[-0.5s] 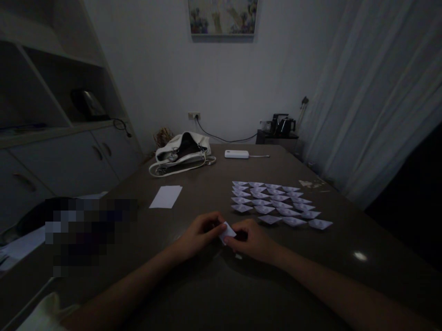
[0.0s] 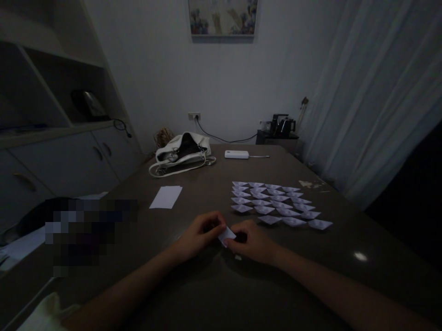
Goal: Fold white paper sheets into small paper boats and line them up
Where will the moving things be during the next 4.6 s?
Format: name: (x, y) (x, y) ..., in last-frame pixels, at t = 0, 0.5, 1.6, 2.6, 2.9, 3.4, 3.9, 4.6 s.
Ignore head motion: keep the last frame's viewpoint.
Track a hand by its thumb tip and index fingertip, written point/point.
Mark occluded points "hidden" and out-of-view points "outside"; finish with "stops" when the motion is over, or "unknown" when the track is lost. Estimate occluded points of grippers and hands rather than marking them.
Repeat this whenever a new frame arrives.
folded white paper: (227, 235) (224, 224) (224, 224) (224, 225) (224, 224) (224, 225) (224, 225) (224, 236)
left hand: (228, 226)/(224, 230) (223, 215)/(220, 221) (225, 219)/(225, 221) (224, 221)/(225, 221) (224, 220)/(225, 221) (223, 219)/(224, 221) (223, 217)/(223, 221) (227, 223)/(223, 231)
right hand: (227, 242)/(233, 250) (226, 228)/(232, 239) (227, 224)/(226, 233) (227, 224)/(225, 232) (227, 225)/(223, 232) (226, 225)/(225, 234) (226, 226)/(228, 236) (226, 227)/(232, 243)

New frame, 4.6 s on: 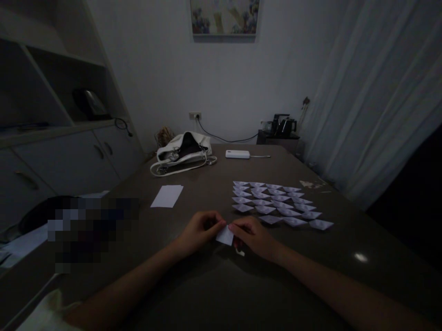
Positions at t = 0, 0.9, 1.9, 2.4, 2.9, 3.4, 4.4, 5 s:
folded white paper: (225, 235) (225, 237) (222, 226) (226, 218) stops
left hand: (228, 222)/(224, 230) (229, 226)/(225, 232) (224, 215)/(220, 221) (225, 218)/(223, 215) (224, 217)/(224, 220) (228, 223)/(227, 220) (226, 220)/(225, 220) (227, 221)/(224, 217)
right hand: (227, 226)/(233, 242) (228, 228)/(232, 241) (224, 234)/(232, 242) (228, 226)/(232, 234) (229, 226)/(231, 233) (228, 225)/(228, 231) (229, 222)/(232, 217) (229, 222)/(230, 224)

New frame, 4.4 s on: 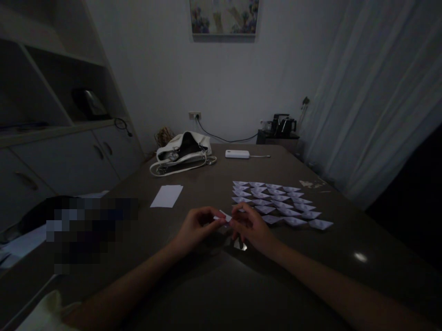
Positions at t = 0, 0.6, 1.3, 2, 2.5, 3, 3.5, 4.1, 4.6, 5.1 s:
left hand: (226, 220)/(225, 220) (227, 220)/(224, 216) (227, 220)/(220, 221) (227, 220)/(220, 220) (225, 219)/(219, 223) (226, 218)/(226, 219) (225, 218)/(224, 223) (225, 216)/(221, 225) (229, 223)/(230, 213) (229, 222)/(228, 214)

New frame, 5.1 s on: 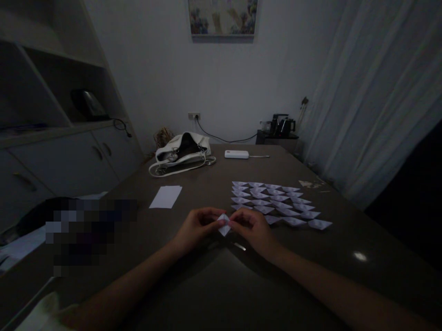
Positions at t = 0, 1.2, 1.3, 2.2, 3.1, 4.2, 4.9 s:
left hand: (227, 223)/(227, 214) (228, 222)/(228, 216) (228, 222)/(228, 215) (230, 222)/(227, 222) (224, 215)/(221, 228) (225, 219)/(220, 230) (227, 223)/(222, 233)
right hand: (228, 223)/(229, 224) (229, 221)/(229, 219) (229, 222)/(229, 219) (231, 221)/(232, 218) (234, 218)/(235, 217) (232, 220)/(233, 219) (225, 225)/(229, 233)

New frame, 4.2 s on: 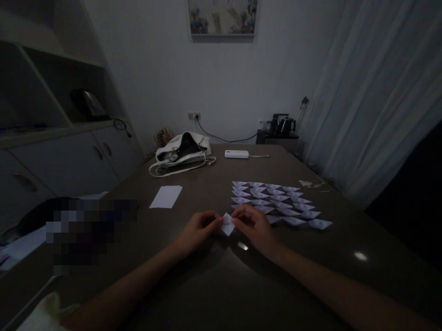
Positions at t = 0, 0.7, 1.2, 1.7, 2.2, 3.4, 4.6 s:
right hand: (232, 220)/(233, 219) (225, 225)/(229, 233) (226, 226)/(229, 235) (229, 218)/(232, 230) (230, 221)/(234, 231) (230, 220)/(235, 234) (231, 217)/(234, 230)

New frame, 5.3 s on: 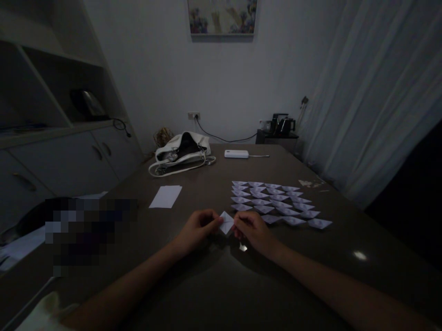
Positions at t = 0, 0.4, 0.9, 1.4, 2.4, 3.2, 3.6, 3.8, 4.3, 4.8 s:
left hand: (226, 218)/(219, 228) (225, 217)/(217, 230) (223, 219)/(215, 232) (224, 218)/(215, 230) (223, 218)/(215, 229) (225, 216)/(217, 229) (226, 220)/(223, 221) (228, 226)/(228, 218) (229, 230)/(227, 218) (227, 227)/(225, 217)

